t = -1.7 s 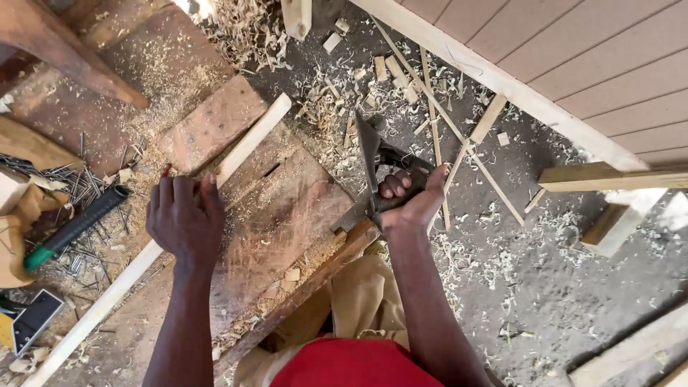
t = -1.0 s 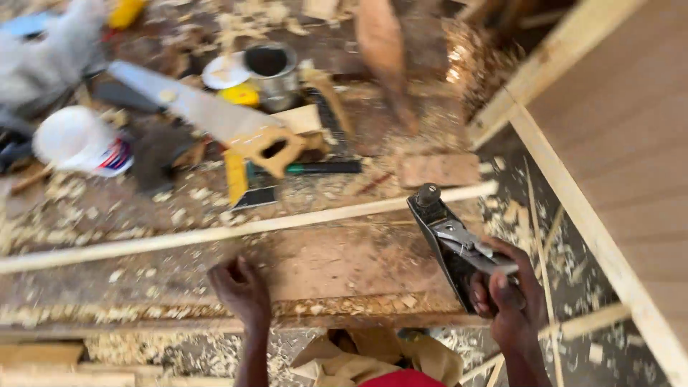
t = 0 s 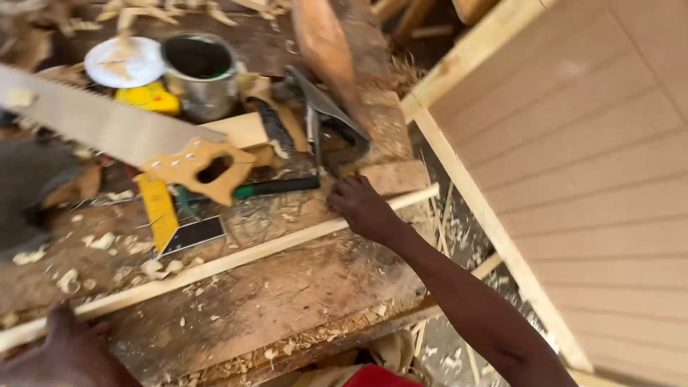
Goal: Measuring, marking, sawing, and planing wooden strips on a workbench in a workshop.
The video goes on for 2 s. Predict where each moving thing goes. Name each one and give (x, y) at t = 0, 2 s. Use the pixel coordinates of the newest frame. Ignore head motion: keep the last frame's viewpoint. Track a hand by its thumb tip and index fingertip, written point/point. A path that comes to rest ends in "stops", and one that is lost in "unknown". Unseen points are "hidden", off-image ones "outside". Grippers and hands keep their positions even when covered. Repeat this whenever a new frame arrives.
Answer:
long pale wooden strip: (215, 267) outside
right hand: (345, 208)/(335, 206) outside

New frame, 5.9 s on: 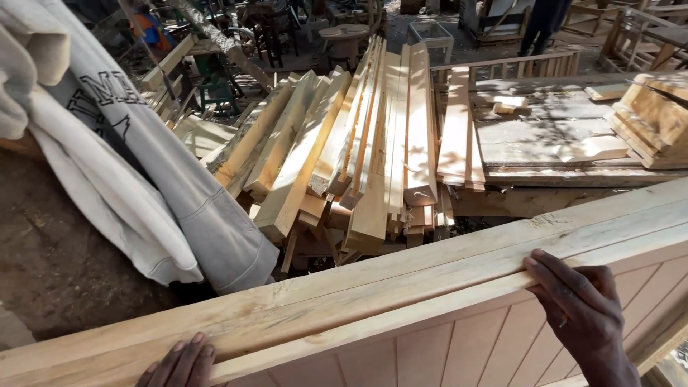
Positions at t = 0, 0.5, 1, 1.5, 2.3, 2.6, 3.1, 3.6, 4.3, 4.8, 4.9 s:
long pale wooden strip: (376, 326) (361, 325) (364, 335) (359, 342) outside outside outside outside outside outside outside
red pencil: (562, 321) (560, 315) hidden hidden (216, 352) (125, 375) outside outside outside outside outside
left hand: (206, 368)/(208, 350) outside/(217, 344) unknown
right hand: (532, 280)/(529, 263) (528, 274)/(528, 258) (522, 277)/(524, 260) (508, 288)/(519, 262) (204, 369)/(219, 304) outside/(168, 368) outside outside outside outside outside

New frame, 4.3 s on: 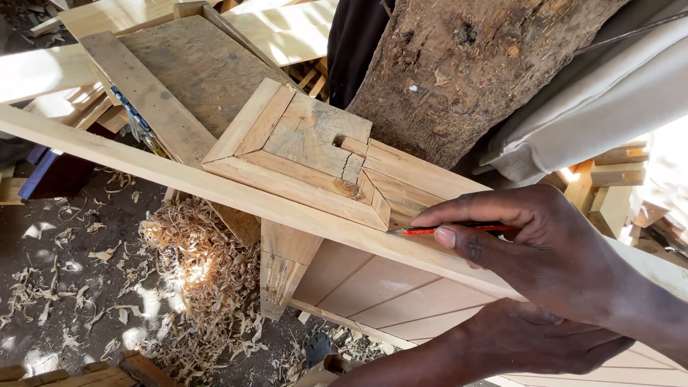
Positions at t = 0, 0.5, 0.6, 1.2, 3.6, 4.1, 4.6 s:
long pale wooden strip: (312, 220) (313, 215) (311, 211) (314, 205) hidden hidden hidden
red pencil: (454, 230) (452, 232) (453, 232) (449, 234) hidden hidden outside
left hand: (601, 325)/(637, 315) (591, 333)/(634, 328) (582, 342)/(634, 335) (601, 330)/(633, 319) unknown
right hand: (442, 234)/(411, 225) (438, 238)/(412, 229) (440, 239)/(415, 229) (439, 241)/(418, 225) outside unknown

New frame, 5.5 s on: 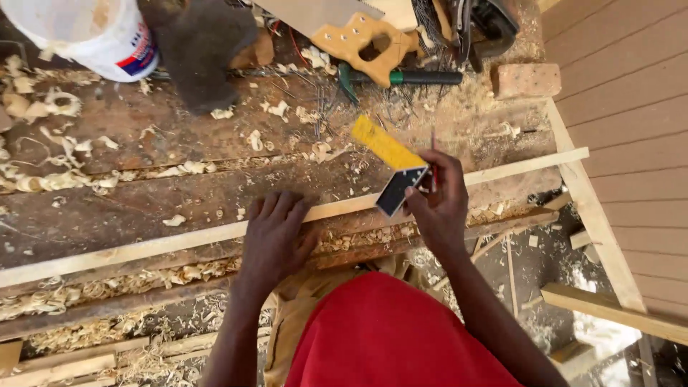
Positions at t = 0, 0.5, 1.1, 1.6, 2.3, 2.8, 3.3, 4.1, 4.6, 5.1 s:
long pale wooden strip: (285, 220) (321, 214) (327, 214) (329, 216) (346, 218) (357, 213) (367, 210) (377, 207) stops
red pencil: (434, 170) (395, 225) (404, 210) (405, 210) (406, 183) stops
yellow and black try square: (393, 161) (358, 193) (363, 191) (362, 191) (370, 202) (351, 197) stops
left hand: (320, 230)/(312, 205) (370, 232)/(365, 202) (370, 229)/(369, 205) (371, 229)/(369, 207) (376, 236)/(377, 223) (380, 223)/(373, 212) stops
right hand: (409, 190)/(424, 158) (381, 216)/(374, 203) (402, 210)/(390, 197) (403, 206)/(388, 195) (410, 207)/(402, 195) (409, 208)/(406, 200) stops

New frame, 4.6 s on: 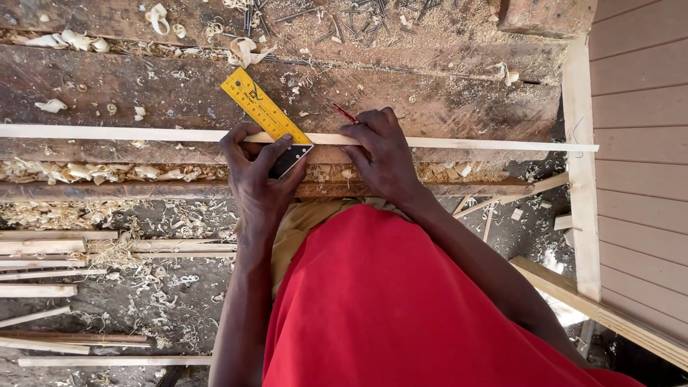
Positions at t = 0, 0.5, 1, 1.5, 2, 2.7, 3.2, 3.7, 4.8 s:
long pale wooden strip: (296, 138) (296, 137) (295, 138) (293, 140) (291, 139) (278, 139) (282, 138) (259, 137) (113, 148)
red pencil: (346, 114) (346, 114) (346, 114) (347, 115) (333, 124) (312, 136) hidden hidden hidden
yellow and black try square: (270, 117) (270, 117) (270, 116) (271, 116) (271, 116) (270, 115) (270, 113) (429, 57) hidden
left hand: (302, 154)/(289, 140) (302, 153)/(289, 139) (301, 153)/(287, 141) (303, 155)/(288, 143) (306, 153)/(289, 143) (302, 153)/(286, 143) (301, 152)/(285, 141) (314, 148)/(279, 109) (192, 150)/(190, 148)
right hand: (342, 145)/(340, 131) (341, 144)/(340, 130) (341, 144)/(340, 130) (342, 145)/(340, 132) (364, 144)/(344, 116) (330, 158)/(310, 137) (348, 174)/(326, 156) (407, 103)/(400, 104) outside

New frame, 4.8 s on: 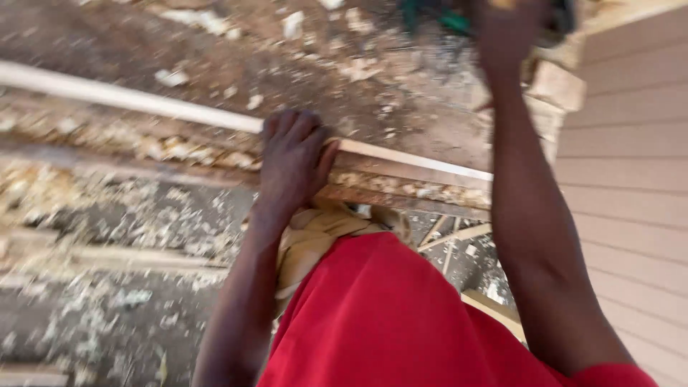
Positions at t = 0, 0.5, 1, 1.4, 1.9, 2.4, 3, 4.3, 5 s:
long pale wooden strip: (258, 126) (329, 132) (348, 147) (373, 158) (372, 153) (366, 152) (325, 132) (361, 142) (363, 143)
handsaw with wooden handle: (503, 5) (482, 140) (484, 240) (495, 290) (493, 291) (486, 283) (471, 249) (489, 273) (461, 228)
left hand: (339, 140)/(329, 139) (359, 135)/(344, 132) (362, 145)/(354, 142) (379, 152)/(359, 152) (378, 147)/(354, 143) (381, 146)/(357, 143) (271, 114)/(202, 116) (312, 134)/(271, 103) (323, 130)/(282, 100)
right hand: (490, 1)/(507, 12) (519, 225)/(525, 236) (510, 297)/(505, 266) (525, 338)/(509, 308) (527, 334)/(514, 309) (524, 329)/(512, 307) (489, 291)/(486, 273) (516, 330)/(510, 311) (479, 276)/(479, 258)

